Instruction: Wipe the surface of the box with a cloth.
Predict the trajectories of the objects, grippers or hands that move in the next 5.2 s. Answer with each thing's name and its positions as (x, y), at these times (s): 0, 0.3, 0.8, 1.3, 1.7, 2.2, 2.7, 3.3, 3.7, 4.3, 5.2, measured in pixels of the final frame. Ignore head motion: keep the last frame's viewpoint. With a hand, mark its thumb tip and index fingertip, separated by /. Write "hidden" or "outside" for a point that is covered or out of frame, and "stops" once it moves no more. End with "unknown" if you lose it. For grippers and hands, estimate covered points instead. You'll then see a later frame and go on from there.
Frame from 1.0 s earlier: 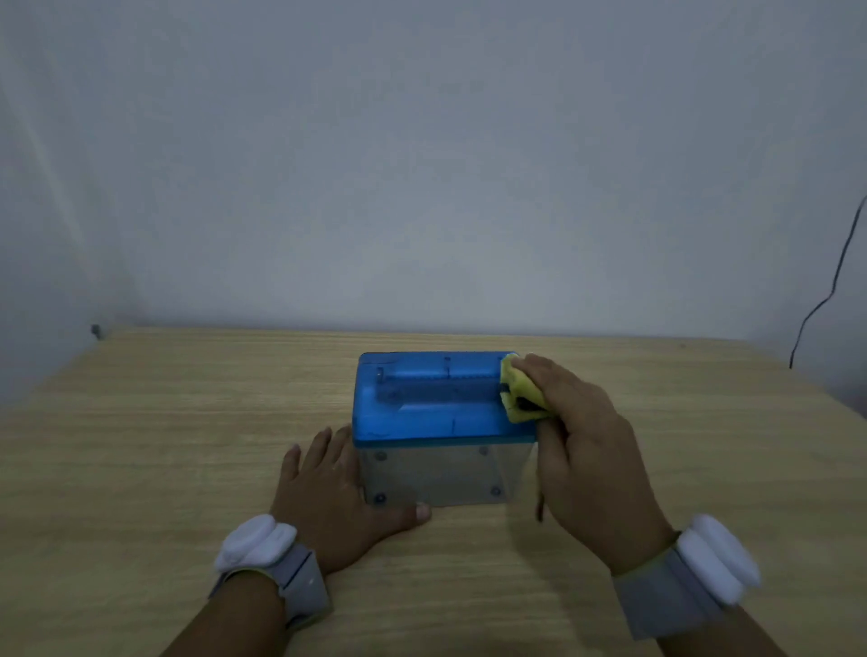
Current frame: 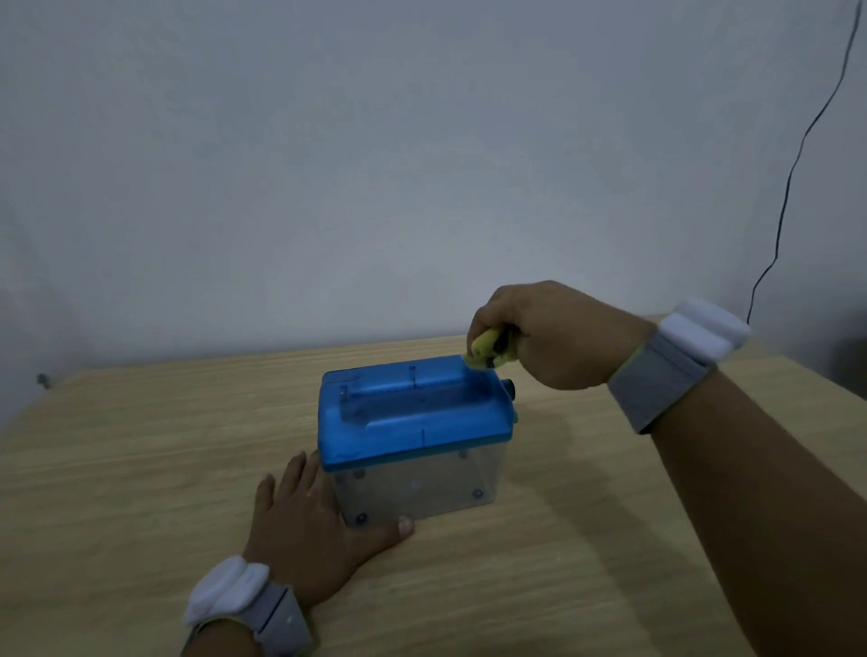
yellow cloth with black trim: (492, 347) (473, 363) (461, 343) (329, 368) (322, 439) (395, 428) (528, 402) (609, 473) (654, 522) (693, 524) (703, 438)
left hand: (405, 516)/(356, 444) (406, 518)/(356, 443) (407, 518)/(360, 443) (407, 516)/(352, 439) (408, 523)/(344, 434) (406, 519)/(353, 443) (409, 517)/(358, 444) (514, 566)/(474, 563) (639, 433)/(655, 453) (667, 500)/(638, 486) (646, 546)/(603, 479)
right hand: (520, 335)/(467, 350) (510, 346)/(457, 366) (484, 341)/(445, 338) (349, 370)/(314, 358) (355, 419)/(291, 419) (425, 420)/(371, 409) (529, 396)/(505, 357) (594, 408)/(590, 378) (623, 428)/(605, 420) (687, 455)/(690, 438) (656, 440)/(650, 406)

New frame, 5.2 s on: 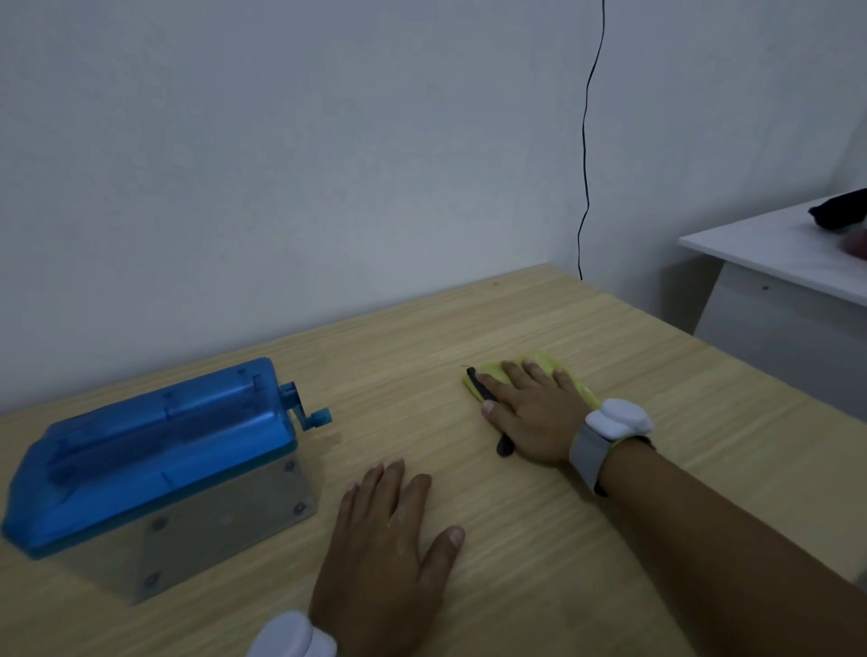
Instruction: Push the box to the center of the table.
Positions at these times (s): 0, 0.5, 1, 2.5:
clear box with blue lid: (165, 474) (165, 474) (165, 474) (211, 386)
left hand: (454, 519)/(427, 457) (452, 532)/(423, 462) (173, 506)/(154, 440) (201, 434)/(157, 321)
right hand: (484, 402)/(482, 368) (474, 400)/(482, 354) (261, 417)/(274, 328) (242, 408)/(220, 307)

